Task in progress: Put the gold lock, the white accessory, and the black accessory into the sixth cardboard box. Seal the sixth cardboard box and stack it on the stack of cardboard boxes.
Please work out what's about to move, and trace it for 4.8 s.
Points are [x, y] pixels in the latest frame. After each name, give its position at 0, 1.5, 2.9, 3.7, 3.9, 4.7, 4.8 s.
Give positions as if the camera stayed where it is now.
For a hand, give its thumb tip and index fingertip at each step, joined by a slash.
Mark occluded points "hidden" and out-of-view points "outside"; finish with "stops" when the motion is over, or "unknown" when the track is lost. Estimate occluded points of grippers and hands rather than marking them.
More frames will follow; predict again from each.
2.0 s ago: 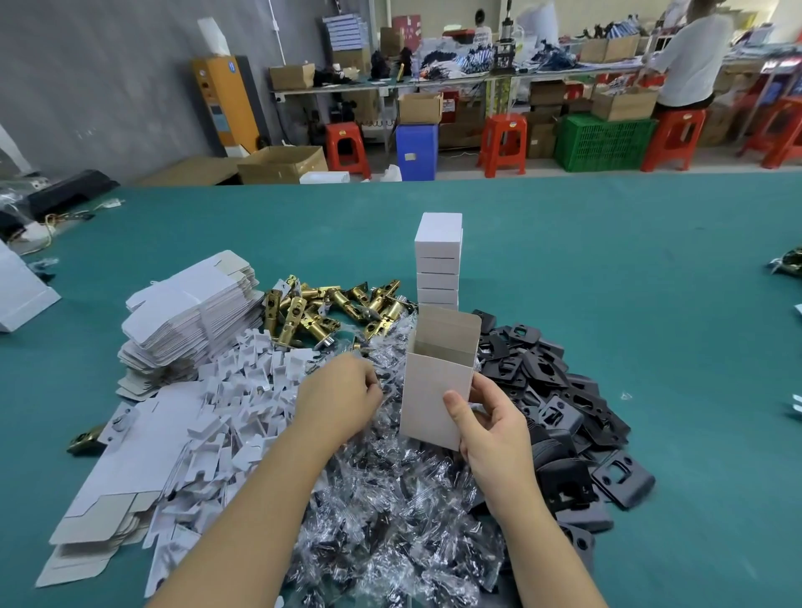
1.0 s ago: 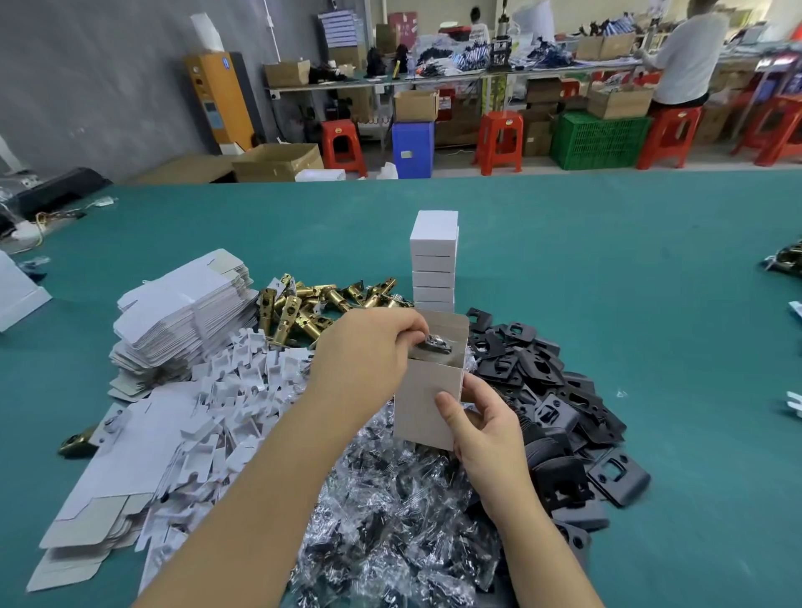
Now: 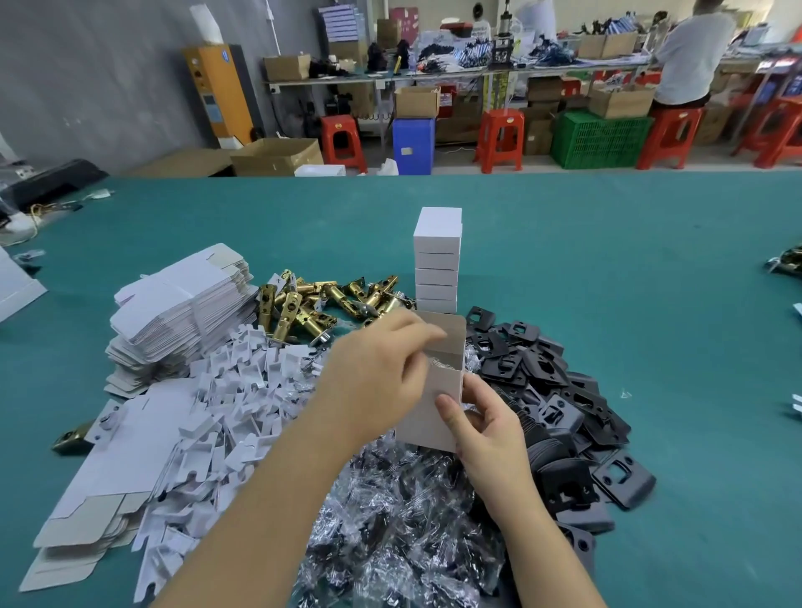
white cardboard box: [432, 401] [429, 409] [423, 415] stops
left hand: [413, 343]/[439, 329] [410, 361]/[399, 345] [421, 393]/[434, 361] [418, 382]/[430, 362] [418, 380]/[431, 359] [429, 392]/[443, 369] [430, 392]/[442, 371]
right hand: [437, 394]/[438, 371] [454, 398]/[446, 374] [440, 395]/[445, 356] [443, 394]/[443, 359] [443, 395]/[442, 360] [466, 389]/[446, 370] [463, 392]/[448, 366]

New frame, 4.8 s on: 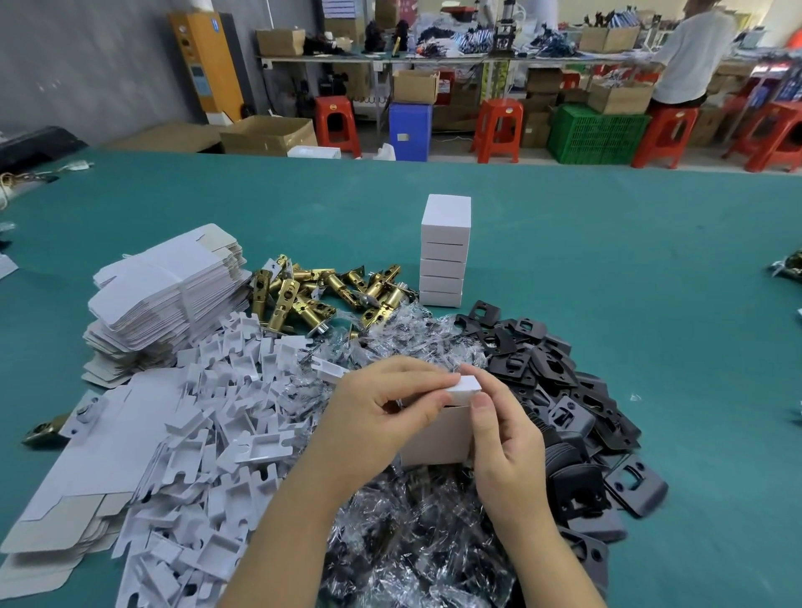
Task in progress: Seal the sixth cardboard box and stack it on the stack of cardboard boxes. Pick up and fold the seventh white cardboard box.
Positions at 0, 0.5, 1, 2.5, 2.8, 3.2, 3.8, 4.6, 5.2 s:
white cardboard box: [440, 424] [441, 423] [446, 420] [457, 207] [455, 200] [457, 197] [455, 197] stops
left hand: [445, 393]/[459, 371] [447, 425]/[459, 380] [451, 413]/[464, 381] [473, 238]/[453, 202] [471, 227]/[454, 193] [468, 224]/[455, 188] [472, 224]/[448, 192] [349, 432]/[367, 410] [126, 429]/[147, 411]
right hand: [480, 394]/[463, 365] [483, 388]/[454, 373] [484, 392]/[454, 378] [458, 395]/[445, 390] [454, 397]/[443, 394] [452, 396]/[441, 395] [452, 395]/[439, 394] [430, 415]/[420, 411] [431, 419]/[418, 416]

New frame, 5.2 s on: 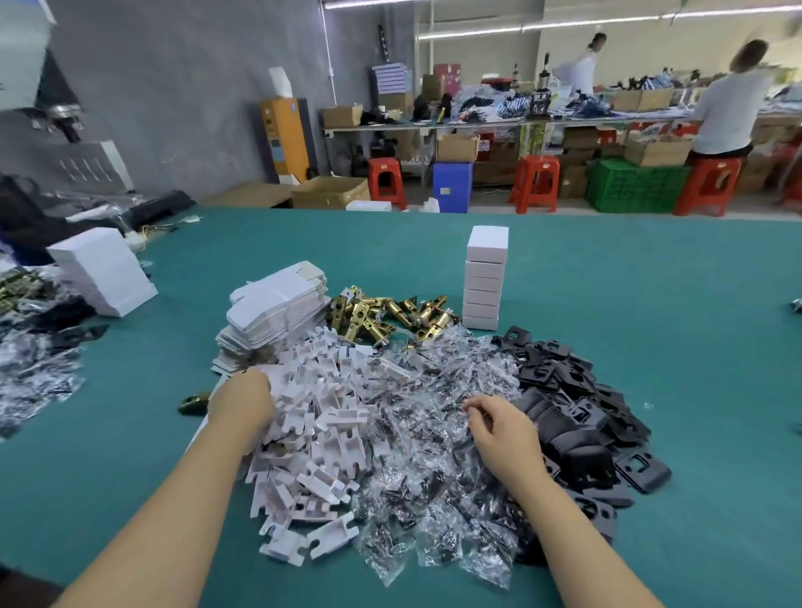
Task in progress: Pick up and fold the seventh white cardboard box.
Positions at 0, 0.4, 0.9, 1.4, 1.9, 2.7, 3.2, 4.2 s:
white cardboard box: [211, 414] [212, 422] [221, 389] [218, 393] [220, 388] [483, 396] [486, 394] [490, 400]
left hand: [251, 400]/[261, 391] [254, 397]/[261, 387] [265, 384]/[275, 383] [261, 372]/[274, 372] [266, 354]/[299, 338] [497, 378]/[472, 332] [513, 384]/[485, 332] [505, 362]/[483, 349]
right hand: [472, 408]/[462, 406] [473, 408]/[462, 408] [473, 409]/[462, 407] [474, 408]/[463, 407] [472, 407]/[461, 406] [516, 362]/[467, 360] [501, 363]/[466, 363] [501, 366]/[458, 374]

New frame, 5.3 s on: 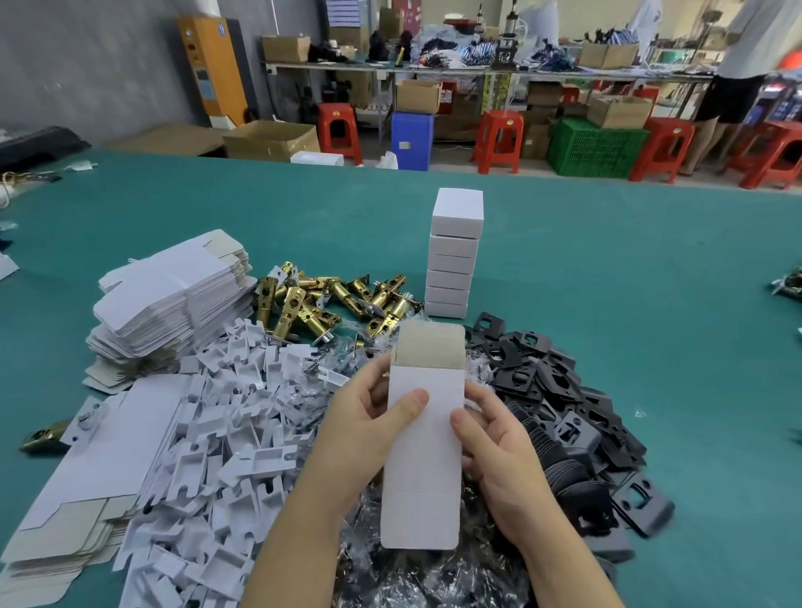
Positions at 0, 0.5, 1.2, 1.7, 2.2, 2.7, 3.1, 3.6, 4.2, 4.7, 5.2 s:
white cardboard box: [425, 434] [418, 450] [427, 460] [441, 472] [435, 472] [434, 474] [441, 474] [430, 485] [439, 491] [434, 485] [423, 488]
left hand: [425, 390]/[418, 354] [417, 389]/[401, 341] [411, 395]/[413, 383] [412, 398]/[416, 399] [410, 395]/[415, 395] [410, 395]/[413, 390] [417, 395]/[417, 381] [419, 391]/[412, 408] [440, 410]/[448, 398] [416, 405]/[432, 379] [397, 402]/[424, 375]
right hand: [446, 410]/[441, 381] [448, 417]/[442, 381] [453, 412]/[448, 385] [457, 413]/[448, 394] [456, 412]/[440, 384] [454, 409]/[468, 355] [458, 413]/[451, 389] [438, 421]/[437, 401] [439, 417]/[439, 394] [429, 439]/[426, 385] [420, 458]/[413, 396]

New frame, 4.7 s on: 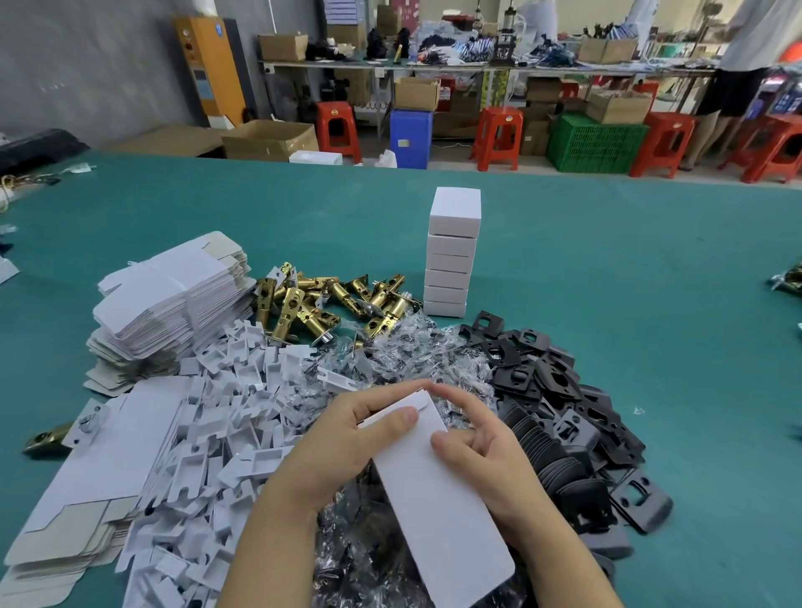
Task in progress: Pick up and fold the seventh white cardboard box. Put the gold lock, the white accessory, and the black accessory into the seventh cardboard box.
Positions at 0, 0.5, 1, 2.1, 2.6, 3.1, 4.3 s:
white cardboard box: [432, 484] [422, 488] [424, 489] [443, 484] [441, 404] [438, 403] [426, 399]
gold lock latch: [287, 313] [287, 313] [287, 313] [287, 313] [287, 313] [287, 313] [295, 288]
left hand: [414, 405]/[431, 379] [396, 403]/[422, 375] [392, 407]/[418, 381] [410, 399]/[426, 370] [390, 371]/[417, 377] [391, 382]/[414, 385] [281, 306]/[291, 281]
right hand: [427, 439]/[425, 385] [418, 458]/[411, 396] [422, 456]/[418, 395] [437, 417]/[418, 402] [430, 433]/[436, 403] [428, 431]/[440, 400] [426, 411]/[440, 385]

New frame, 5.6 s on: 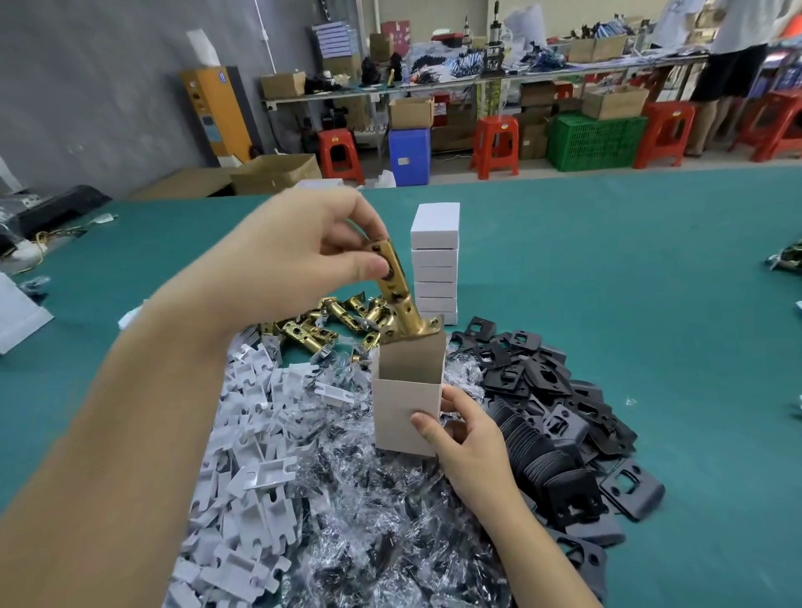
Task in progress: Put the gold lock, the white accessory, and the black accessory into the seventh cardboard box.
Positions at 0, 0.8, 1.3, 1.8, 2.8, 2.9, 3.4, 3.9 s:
gold lock latch: [399, 293] [408, 357] hidden hidden hidden hidden hidden hidden
white plastic insert: [335, 395] [335, 395] [335, 395] [335, 395] [336, 379] [326, 347] [399, 354] hidden
left hand: [387, 269]/[386, 251] [414, 366]/[412, 358] [395, 370]/[393, 379] [319, 323]/[344, 330] [329, 361]/[320, 372] [324, 334]/[318, 344] [393, 328]/[392, 336] [403, 348]/[423, 361]

